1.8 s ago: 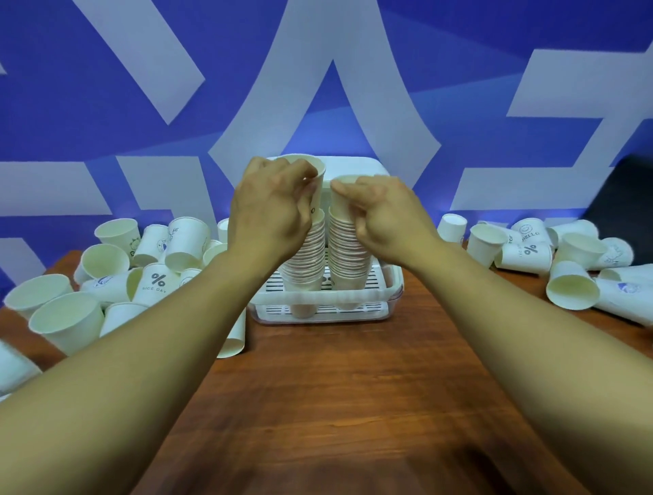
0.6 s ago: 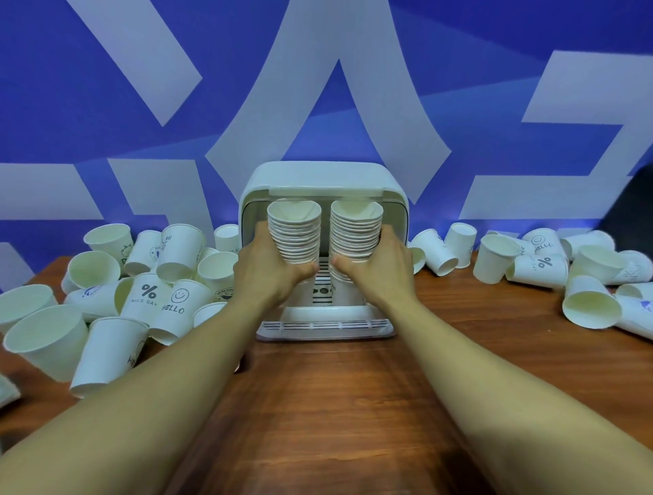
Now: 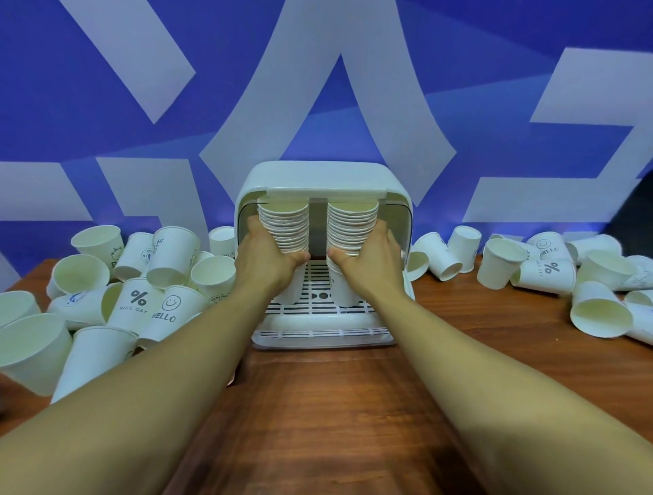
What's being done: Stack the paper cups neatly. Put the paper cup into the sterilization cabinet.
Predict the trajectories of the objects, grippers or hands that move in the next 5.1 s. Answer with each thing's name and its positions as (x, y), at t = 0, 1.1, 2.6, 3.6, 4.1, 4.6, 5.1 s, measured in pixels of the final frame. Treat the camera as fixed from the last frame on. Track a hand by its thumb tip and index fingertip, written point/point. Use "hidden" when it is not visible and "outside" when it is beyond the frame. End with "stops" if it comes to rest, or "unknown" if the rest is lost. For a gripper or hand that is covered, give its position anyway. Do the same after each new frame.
tall stack of paper cups: (286, 248) (280, 246) (274, 240) stops
tall stack of paper cups: (350, 248) (327, 248) (323, 239) stops
paper cup with blue logo: (415, 264) (415, 264) (415, 264) (440, 289) (454, 310) (451, 316) (484, 331)
white paper cup with small print: (438, 256) (438, 256) (438, 256) (438, 256) (438, 256) (438, 261) (473, 267)
left hand: (309, 251)/(266, 220) (302, 247)/(260, 217) (498, 313)/(491, 284) (486, 305)/(448, 277) (460, 328)/(455, 329) (466, 332)/(463, 331) (501, 348)/(483, 307)
right hand: (331, 247)/(367, 223) (311, 245)/(342, 223) (509, 293)/(526, 280) (475, 289)/(477, 270) (466, 271)/(467, 257) (427, 260)/(428, 235) (483, 272)/(484, 279)

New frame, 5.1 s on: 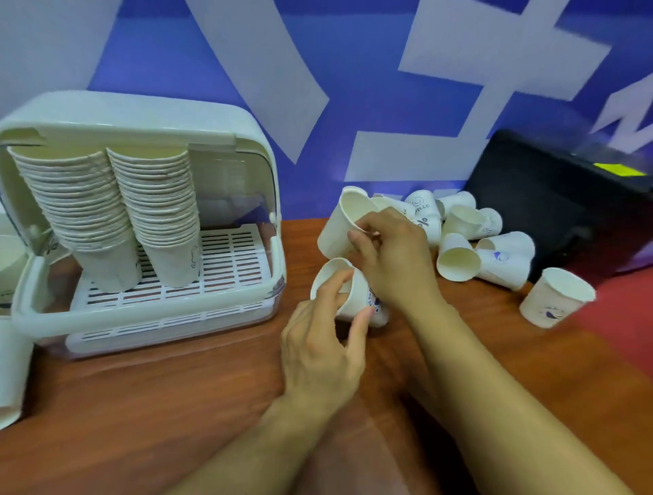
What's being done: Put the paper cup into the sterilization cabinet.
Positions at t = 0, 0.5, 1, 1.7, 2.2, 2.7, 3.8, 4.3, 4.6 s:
paper cup with blue logo: (349, 293) (200, 220) (78, 217) (73, 247) (97, 271) (93, 269) (70, 292) stops
white paper cup with small print: (345, 225) (293, 169) (171, 172) (135, 245) (145, 269) (157, 272) (155, 287) stops
paper cup printed Bear: (10, 373) (10, 373) (10, 373) (10, 373) (10, 373) (10, 373) (10, 373) (1, 378) (12, 398)
left hand: (368, 308)/(348, 267) (208, 233)/(191, 158) (81, 218)/(74, 165) (89, 261)/(112, 231) (101, 281)/(107, 276) (107, 280)/(105, 273) outside outside outside
right hand: (354, 229)/(356, 237) (310, 187)/(304, 190) (193, 187)/(187, 197) (136, 242)/(139, 254) (133, 282)/(137, 284) (142, 282)/(157, 288) outside outside outside

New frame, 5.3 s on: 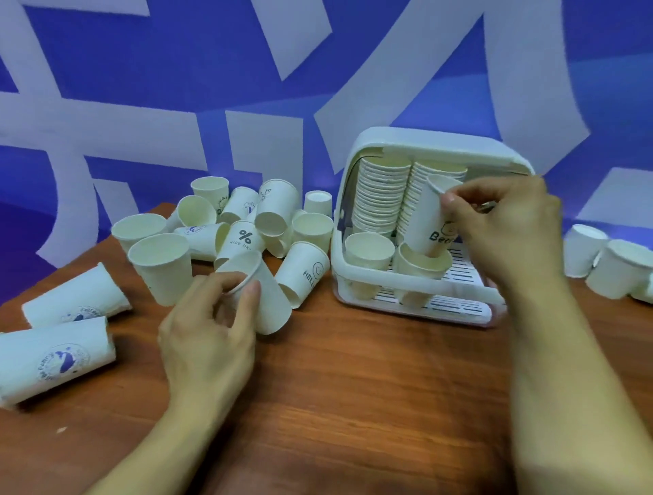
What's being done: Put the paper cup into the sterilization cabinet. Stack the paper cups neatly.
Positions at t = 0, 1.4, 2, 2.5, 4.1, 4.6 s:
white paper cup with dark lettering: (255, 293) (371, 237) (372, 244) (369, 250) stops
paper cup printed Bear: (434, 216) (411, 254) (413, 255) (415, 264) stops
paper cup with blue whale logo: (53, 359) (53, 359) (53, 359) (53, 359) (53, 359) (184, 295)
left hand: (252, 285)/(248, 281) (386, 241)/(386, 241) (390, 252)/(377, 242) (362, 250)/(363, 255) unknown
right hand: (449, 190)/(442, 200) (409, 258)/(419, 253) (401, 255)/(412, 253) (392, 234)/(414, 226) (48, 361)/(60, 313) unknown

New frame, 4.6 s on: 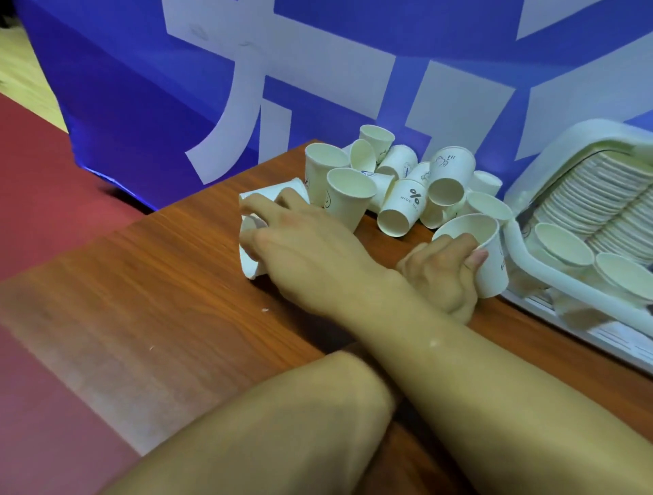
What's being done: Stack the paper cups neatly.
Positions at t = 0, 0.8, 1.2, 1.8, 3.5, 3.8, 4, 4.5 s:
paper cup printed HELLO smiley: hidden (488, 239) (588, 197) (554, 247) hidden (562, 250) stops
paper cup with blue whale logo: (401, 232) outside (635, 262) (598, 274) hidden (616, 283) stops
white paper cup: (348, 197) (348, 197) (348, 197) (348, 197) hidden (301, 114) (287, 101) (349, 154)
paper cup with blue whale logo: (278, 194) (278, 194) (278, 194) (278, 194) (278, 194) (278, 194) (304, 205) (410, 219)

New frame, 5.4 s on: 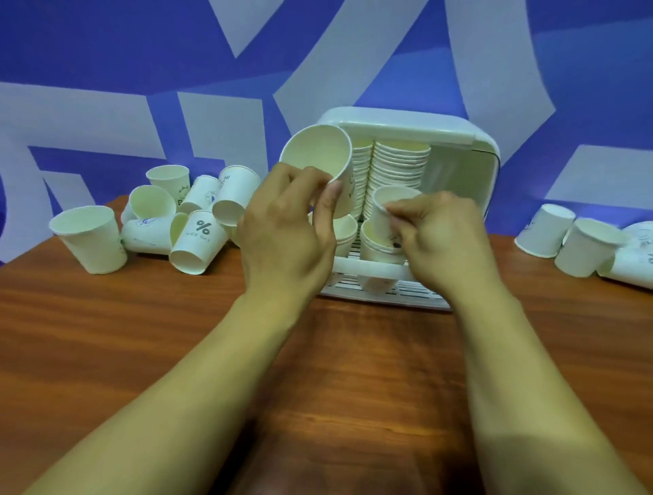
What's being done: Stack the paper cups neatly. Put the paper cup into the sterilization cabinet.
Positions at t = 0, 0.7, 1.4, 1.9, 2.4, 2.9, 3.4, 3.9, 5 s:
white paper cup: (321, 165) (332, 227) (327, 227) (327, 227) (327, 227) (327, 227) (327, 227) (327, 227) hidden
paper cup with blue whale logo: (391, 213) (381, 233) (391, 235) (391, 235) (391, 235) (391, 235) (391, 235) (391, 235) hidden
white paper cup with blue print: (90, 239) (90, 239) (90, 239) (77, 225) (84, 220) (92, 219) (107, 226) (234, 185) (331, 213)
paper cup with Hi cartoon: (235, 194) (235, 194) (235, 194) (235, 194) (228, 192) (246, 188) (308, 191) (366, 174) (377, 232)
left hand: (332, 177)/(330, 189) (337, 237)/(331, 246) (236, 249)/(225, 224) (102, 239)/(89, 226) (92, 228)/(95, 229) (93, 227)/(102, 230) (101, 237)/(109, 239) (226, 183)/(232, 187) (340, 214)/(343, 219)
right hand: (394, 218)/(380, 210) (374, 236)/(367, 244) (304, 233)/(307, 214) (220, 294)/(219, 274) (207, 196)/(215, 174) (222, 163)/(231, 164) (300, 175)/(301, 182) (380, 149)/(371, 162) (361, 226)/(373, 261)

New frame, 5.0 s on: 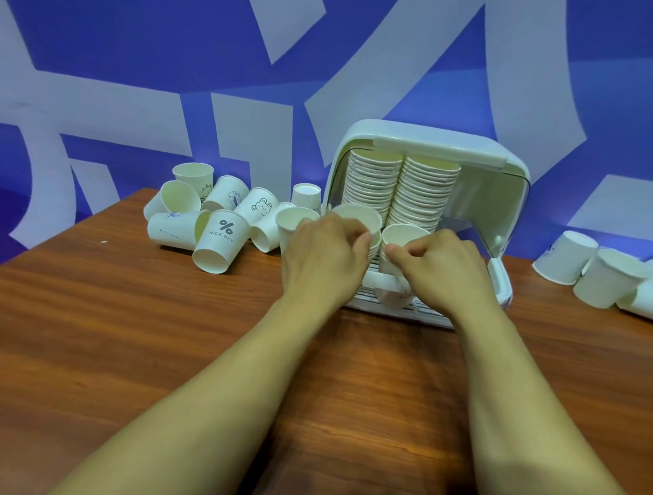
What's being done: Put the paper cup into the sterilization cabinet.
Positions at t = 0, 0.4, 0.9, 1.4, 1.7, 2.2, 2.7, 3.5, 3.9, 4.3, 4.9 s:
paper cup with percent sign: (220, 241) (220, 241) (223, 247) (225, 253) (234, 276) (225, 276) (203, 271) (236, 269) (282, 259) (344, 209) (362, 232)
paper cup with dark round logo: (295, 225) (295, 225) (295, 225) (295, 225) (295, 225) (295, 225) (283, 235) (432, 194) (429, 198) (403, 244) (401, 241)
left hand: (367, 227)/(369, 232) (370, 245)/(369, 240) (257, 215)/(257, 198) (245, 229)/(236, 218) (256, 252)/(256, 239) (240, 282)/(237, 283) (217, 270)/(218, 273) (229, 288)/(235, 287) (267, 281)/(274, 284) (332, 231)/(339, 235) (360, 232)/(363, 241)
right hand: (387, 240)/(397, 276) (388, 240)/(402, 278) (381, 196)/(384, 212) (381, 195)/(381, 210) (369, 200)/(369, 216) (281, 263)/(286, 255) (272, 249)/(271, 234) (438, 191)/(420, 185) (436, 206)/(417, 190) (407, 256)/(394, 251) (406, 261)/(388, 245)

